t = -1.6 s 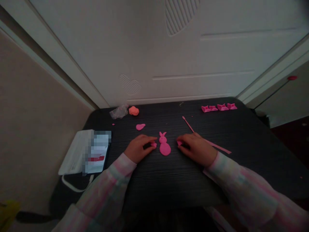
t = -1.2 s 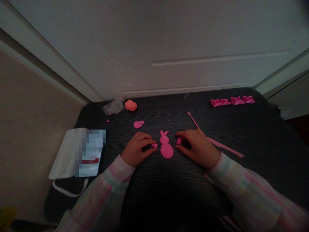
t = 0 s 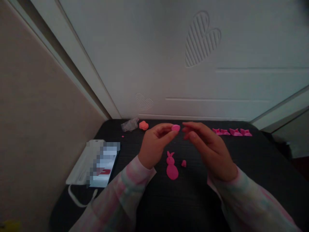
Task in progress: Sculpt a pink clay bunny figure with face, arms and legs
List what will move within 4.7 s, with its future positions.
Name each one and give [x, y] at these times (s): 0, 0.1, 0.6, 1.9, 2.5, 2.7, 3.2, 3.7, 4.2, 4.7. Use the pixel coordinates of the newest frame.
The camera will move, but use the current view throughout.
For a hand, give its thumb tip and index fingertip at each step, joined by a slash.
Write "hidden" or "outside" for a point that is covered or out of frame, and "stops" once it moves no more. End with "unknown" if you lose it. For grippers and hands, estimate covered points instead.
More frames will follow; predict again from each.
soft pink clay lump: [176, 128] [180, 121] [179, 118] [183, 121] [188, 121] [186, 121] [174, 114] [179, 123] [183, 122] [186, 124]
left hand: [177, 133]/[177, 130] [182, 124]/[182, 123] [179, 120]/[180, 120] [183, 124]/[183, 117] [181, 122]/[183, 125] [186, 126]/[182, 122] [174, 119]/[176, 111] [181, 125]/[183, 121] [178, 122]/[185, 119] [187, 128]/[189, 118]
right hand: [188, 135]/[181, 126] [185, 123]/[179, 117] [180, 120]/[181, 113] [185, 125]/[181, 122] [187, 124]/[186, 126] [188, 123]/[182, 122] [184, 132]/[171, 116] [181, 130]/[174, 118] [185, 125]/[180, 122] [188, 126]/[185, 123]

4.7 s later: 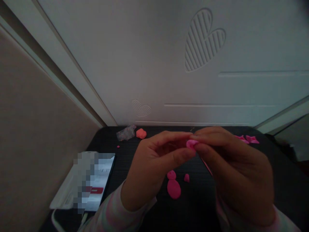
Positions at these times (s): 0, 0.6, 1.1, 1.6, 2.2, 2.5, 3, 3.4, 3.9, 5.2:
soft pink clay lump: [192, 144] [177, 137] [188, 144] [192, 145] [191, 145] [185, 144] [196, 150] [187, 137] [197, 152] [202, 151]
left hand: [194, 149]/[195, 137] [180, 143]/[183, 139] [184, 150]/[192, 147] [187, 145]/[188, 140] [194, 155]/[195, 138] [187, 150]/[195, 146] [189, 158]/[200, 155] [179, 135]/[189, 131] [194, 149]/[186, 142] [193, 149]/[199, 149]
right hand: [195, 147]/[191, 145] [192, 155]/[180, 136] [188, 145]/[187, 140] [196, 143]/[203, 139] [192, 150]/[197, 146] [203, 153]/[200, 150] [194, 150]/[195, 150] [200, 148]/[191, 136] [200, 158]/[206, 148] [214, 158]/[219, 148]

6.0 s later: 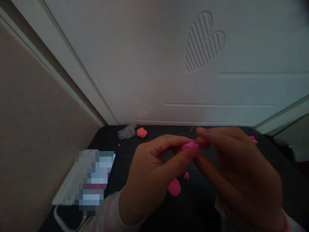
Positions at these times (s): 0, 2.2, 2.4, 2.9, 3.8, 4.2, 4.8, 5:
soft pink clay lump: [190, 147] [207, 160] [219, 185] [204, 154] [203, 160] [201, 154] [206, 156] [204, 157]
left hand: [192, 151]/[198, 144] [201, 157]/[192, 155] unknown
right hand: [196, 155]/[192, 138] [213, 167]/[222, 168] [217, 177]/[218, 178] [202, 160]/[199, 154] [208, 165]/[213, 164] [201, 160]/[197, 148] [219, 153]/[215, 155] [202, 153]/[202, 157]

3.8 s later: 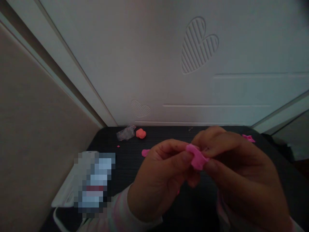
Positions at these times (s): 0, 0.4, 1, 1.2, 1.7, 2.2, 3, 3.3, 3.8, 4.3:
soft pink clay lump: [196, 157] [195, 152] [199, 153] [197, 155] [192, 153] [191, 141] [185, 143] [182, 138] [182, 143] [191, 142]
left hand: [195, 150]/[197, 151] [190, 161]/[200, 153] [187, 149]/[198, 151] [189, 151]/[191, 150] [182, 153]/[199, 144] [179, 151]/[195, 141] [179, 144]/[184, 137] [184, 144]/[188, 136] [185, 145]/[186, 148] [181, 141]/[183, 138]
right hand: [201, 162]/[205, 161] [196, 158]/[191, 146] [211, 150]/[208, 152] [196, 150]/[196, 155] [191, 148]/[188, 145] [184, 147]/[189, 141] [186, 151]/[189, 145] [188, 149]/[189, 142] [186, 154]/[182, 144] [197, 147]/[197, 143]

